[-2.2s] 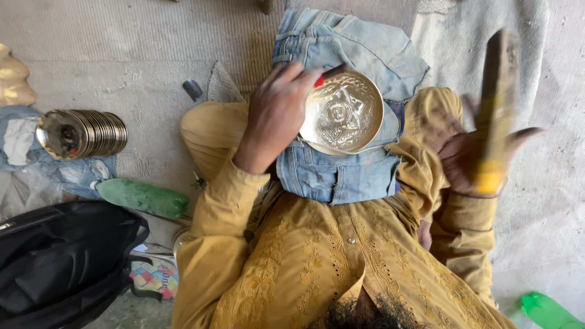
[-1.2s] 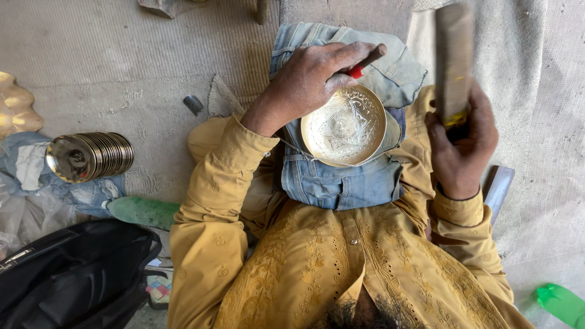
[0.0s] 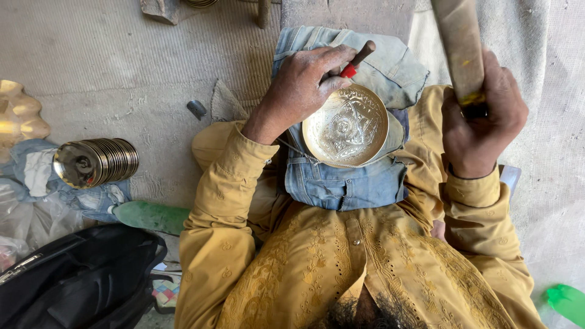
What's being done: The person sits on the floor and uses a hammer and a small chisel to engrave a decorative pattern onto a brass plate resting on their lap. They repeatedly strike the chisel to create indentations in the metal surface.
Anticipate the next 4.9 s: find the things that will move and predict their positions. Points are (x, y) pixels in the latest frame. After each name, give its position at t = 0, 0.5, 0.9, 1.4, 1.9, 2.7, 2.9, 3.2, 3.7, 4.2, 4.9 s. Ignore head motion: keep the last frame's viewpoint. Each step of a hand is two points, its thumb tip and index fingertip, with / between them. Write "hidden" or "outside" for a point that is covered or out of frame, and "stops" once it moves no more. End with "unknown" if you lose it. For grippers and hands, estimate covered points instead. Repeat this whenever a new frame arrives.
wooden mallet stick with yellow tape: (463, 50) (420, 58) (420, 52) (409, 56) (444, 40) (401, 36) (402, 33) (385, 47) (368, 35) (364, 30) (366, 27)
small chisel with red band: (352, 68) (347, 65) (342, 67) (340, 70) (335, 68) (323, 70) (320, 72) (314, 72) (312, 75) (308, 77) (306, 81)
left hand: (351, 83)/(358, 54) (348, 82)/(353, 51) (342, 82)/(347, 53) (339, 82)/(344, 54) (335, 84)/(334, 55) (326, 89)/(321, 60) (326, 86)/(322, 57) (321, 89)/(316, 65) (317, 90)/(309, 71) (316, 93)/(305, 71) (314, 100)/(303, 77)
right hand: (457, 88)/(467, 55) (459, 81)/(461, 51) (463, 79)/(459, 47) (450, 70)/(443, 48) (444, 68)/(448, 38) (453, 66)/(434, 37) (452, 63)/(431, 31) (447, 52)/(421, 35) (434, 41)/(403, 30) (432, 41)/(396, 28) (416, 44)/(385, 20)

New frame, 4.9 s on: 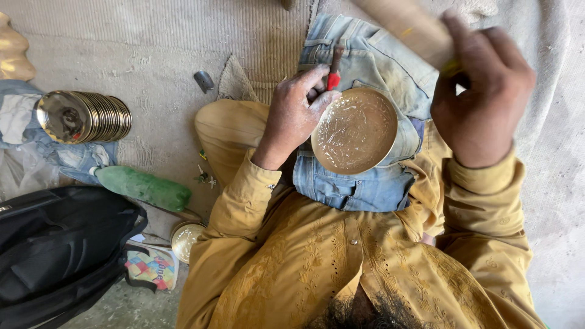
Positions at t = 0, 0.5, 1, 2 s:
wooden mallet stick with yellow tape: (416, 32) (388, 77) (452, 106) (445, 116)
small chisel with red band: (335, 75) (331, 71) (304, 150) (311, 137)
engraved brass plate: (354, 131) (361, 134) (370, 127) (364, 128)
left hand: (339, 96)/(332, 71) (338, 75)/(333, 71) (331, 155)/(320, 138) (330, 132)/(330, 128)
right hand: (461, 60)/(439, 29) (389, 120)/(400, 103) (399, 141)/(420, 128) (395, 153)/(418, 144)

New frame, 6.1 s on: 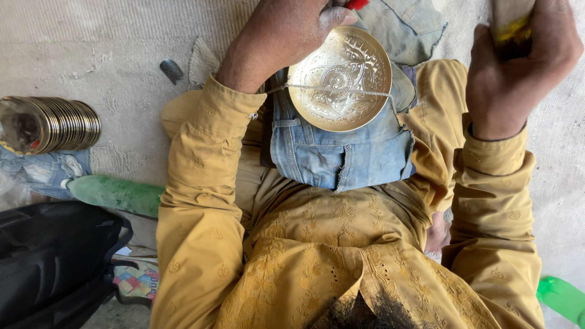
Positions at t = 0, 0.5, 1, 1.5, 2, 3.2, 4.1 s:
wooden mallet stick with yellow tape: (512, 22) (479, 13) (472, 9) (503, 11) (468, 6) (484, 2) outside
small chisel with red band: hidden (351, 4) (345, 2) (342, 4) (338, 6) (327, 6) (323, 9)
right hand: (493, 39)/outside (488, 30)/(494, 0) (492, 34)/(490, 26) (494, 29)/(488, 4) (478, 20)/(480, 12) (458, 16)/(475, 19) (473, 10)/(476, 3)

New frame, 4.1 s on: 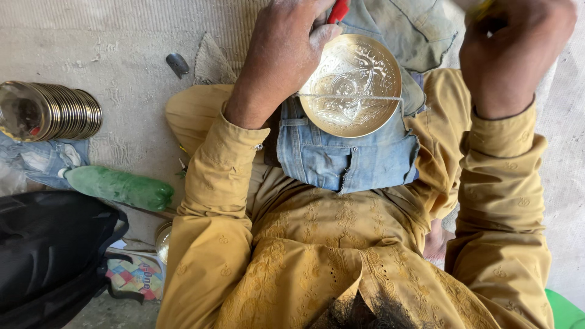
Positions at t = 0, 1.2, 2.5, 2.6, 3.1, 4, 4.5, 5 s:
wooden mallet stick with yellow tape: (475, 9) (477, 0) outside outside (436, 31) (491, 55) (489, 49) (520, 41)
small chisel with red band: (338, 12) (331, 12) (323, 16) (321, 17) (312, 45) (380, 3) (381, 8) hidden
left hand: (339, 30)/outside (335, 31)/outside (326, 38)/(318, 19) (325, 40)/(318, 16) (310, 63)/(301, 50) (378, 22)/outside (369, 25)/(364, 8) unknown
right hand: (484, 22)/(488, 15) (485, 15)/(480, 8) (498, 8)/(488, 8) (493, 7)/outside (400, 78)/(419, 60) (444, 101)/(471, 71) (486, 74)/(518, 40) (497, 59)/(521, 14)

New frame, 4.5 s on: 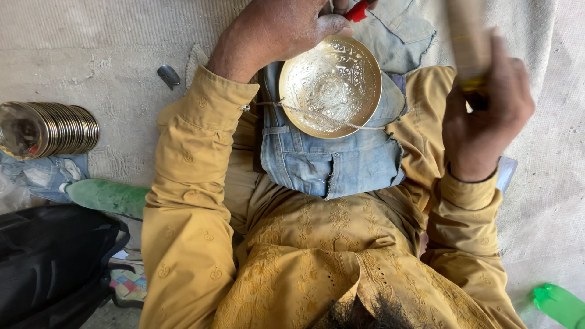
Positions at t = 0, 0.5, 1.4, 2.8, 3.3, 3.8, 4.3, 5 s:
wooden mallet stick with yellow tape: (469, 46) (498, 37) (456, 17) (450, 4) (498, 1) outside outside outside
small chisel with red band: (357, 11) hidden hidden (328, 5) (325, 8) (319, 9) (310, 9) (305, 11)
right hand: (469, 71)/(495, 36) (478, 56)/(494, 10) (485, 45)/outside (481, 30)/outside (490, 20)/outside (474, 15)/outside (485, 3)/outside outside

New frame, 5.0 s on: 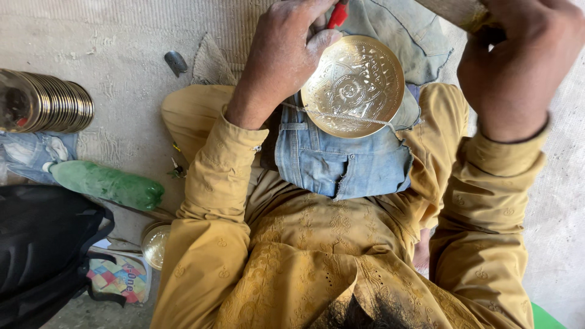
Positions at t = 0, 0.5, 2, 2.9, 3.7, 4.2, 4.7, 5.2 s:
wooden mallet stick with yellow tape: (457, 12) (495, 5) (422, 49) (499, 28) (496, 11) (467, 15) (468, 10) outside
small chisel with red band: (337, 16) (330, 16) (331, 23) (393, 14) (384, 10) (381, 9) (379, 10) (375, 9)
left hand: (339, 33)/outside (335, 34)/outside (329, 37)/(328, 16) (380, 33)/outside (377, 34)/outside (375, 33)/outside (370, 34)/outside (370, 30)/outside
right hand: (505, 25)/(486, 13) (506, 20)/(491, 16) (395, 107)/(411, 88) (467, 82)/(510, 36) (481, 54)/(504, 27) (478, 58)/(501, 35) (477, 53)/(500, 9) (480, 44)/outside

